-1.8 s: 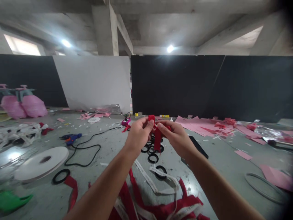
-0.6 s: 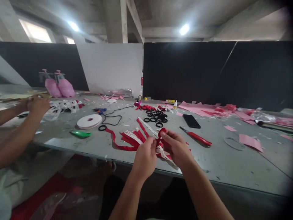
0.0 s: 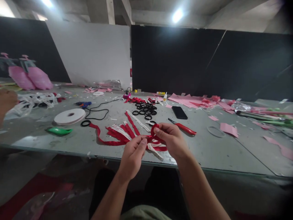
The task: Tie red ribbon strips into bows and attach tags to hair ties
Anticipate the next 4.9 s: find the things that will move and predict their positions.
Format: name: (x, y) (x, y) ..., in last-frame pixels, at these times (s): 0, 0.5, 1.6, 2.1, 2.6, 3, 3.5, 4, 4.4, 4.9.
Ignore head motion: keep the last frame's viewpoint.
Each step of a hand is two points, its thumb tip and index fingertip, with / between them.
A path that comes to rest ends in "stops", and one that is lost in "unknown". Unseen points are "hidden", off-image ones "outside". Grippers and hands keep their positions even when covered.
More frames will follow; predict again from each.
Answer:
red ribbon bow: (153, 134) (165, 133) (148, 137) (144, 136) (141, 140) (146, 137) (147, 137) (145, 137) (147, 139) (148, 140)
left hand: (147, 139)/(150, 148) (160, 133)/(161, 135) (147, 136)/(146, 136) (144, 137)/(145, 138) (141, 136)/(141, 139) (149, 140)/(149, 137) (147, 144)/(151, 142) (145, 139)/(147, 143) (137, 139)/(142, 142) (149, 149)/(148, 131)
right hand: (154, 129)/(154, 135) (173, 131)/(165, 126) (160, 142)/(160, 144) (147, 139)/(144, 137) (146, 142)/(144, 144) (149, 136)/(147, 136) (146, 139)/(145, 139) (152, 135)/(152, 141) (155, 134)/(154, 139) (150, 138)/(151, 144)

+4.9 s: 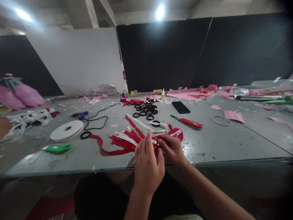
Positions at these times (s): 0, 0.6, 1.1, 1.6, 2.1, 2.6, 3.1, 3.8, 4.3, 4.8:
red ribbon bow: (156, 143) (155, 144) (149, 138) (150, 139) (155, 141) (151, 139) (151, 139) (147, 139) (149, 139) (145, 139)
left hand: (159, 152)/(154, 133) (155, 152)/(156, 147) (146, 141)/(149, 147) (150, 140)/(151, 141) (150, 141)/(152, 146) (152, 142)/(154, 145) (150, 142)/(153, 147) (149, 144)/(150, 149) (150, 142)/(151, 140) (145, 138)/(149, 143)
right hand: (158, 140)/(159, 146) (156, 142)/(158, 148) (161, 137)/(157, 135) (157, 141)/(158, 143) (164, 143)/(163, 149) (151, 141)/(152, 145) (152, 140)/(155, 145) (147, 141)/(149, 145) (150, 144)/(149, 141) (149, 142)/(149, 144)

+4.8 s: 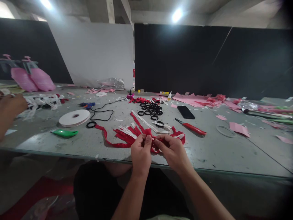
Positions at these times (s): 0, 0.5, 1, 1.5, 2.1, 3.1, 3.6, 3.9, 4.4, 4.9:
red ribbon bow: (151, 136) (152, 139) (152, 137) (153, 134) (154, 141) (155, 137) (152, 137) (156, 138) (161, 139) (153, 138)
left hand: (151, 135)/(153, 140) (154, 137)/(154, 139) (152, 139)/(152, 141) (150, 139)/(152, 142) (157, 139)/(157, 142) (156, 141)/(157, 148) (155, 141)/(155, 146) (153, 142)/(154, 145) (157, 148)/(161, 156) (152, 139)/(154, 139)
right hand: (154, 140)/(153, 141) (157, 135)/(156, 134) (153, 138)/(151, 137) (154, 137)/(154, 136) (159, 138)/(158, 138) (164, 136)/(166, 142) (156, 142)/(153, 145) (161, 135)/(158, 139) (163, 129)/(162, 133) (154, 135)/(154, 133)

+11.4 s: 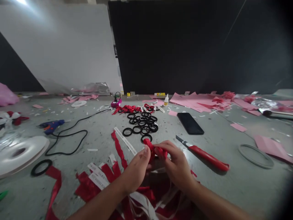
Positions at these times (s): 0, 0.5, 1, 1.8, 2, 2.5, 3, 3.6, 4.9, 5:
red ribbon bow: (152, 149) (154, 152) (152, 154) (151, 151) (157, 155) (162, 151) (153, 105) (142, 84) (138, 89) (139, 90)
left hand: (151, 147)/(155, 162) (154, 153)/(155, 154) (151, 150)/(151, 156) (153, 151)/(149, 165) (155, 162)/(155, 172) (157, 158)/(154, 172) (155, 109)/(157, 118) (145, 88)/(146, 100) (153, 99)/(153, 106) (152, 101)/(147, 113)
right hand: (157, 150)/(152, 151) (160, 156)/(154, 153) (155, 154)/(156, 160) (162, 152)/(157, 144) (152, 160)/(155, 168) (159, 151)/(161, 163) (152, 111)/(150, 112) (148, 90)/(143, 85) (149, 96)/(145, 97) (150, 96)/(146, 99)

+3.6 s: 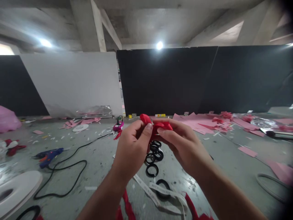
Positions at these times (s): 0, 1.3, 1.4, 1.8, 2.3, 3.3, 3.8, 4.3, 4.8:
red ribbon bow: (153, 125) (149, 129) (150, 129) (163, 130) (158, 128) (153, 142) (163, 154) (174, 176) (175, 185)
black hair tie: (131, 162) (131, 162) (131, 162) (131, 162) (131, 162) (131, 162) (131, 162) (144, 165) (161, 169)
left hand: (154, 125)/(155, 134) (162, 135)/(161, 140) (160, 136)/(156, 147) (162, 141)/(163, 152) (160, 133)/(161, 145) (160, 140)/(163, 145) (135, 158)/(135, 153) unknown
right hand: (157, 128)/(151, 121) (158, 132)/(154, 132) (158, 131)/(154, 133) (159, 132)/(167, 146) (161, 131)/(161, 141) (156, 141)/(155, 136) (168, 153)/(167, 150) (177, 170)/(176, 169) (178, 164)/(176, 159)

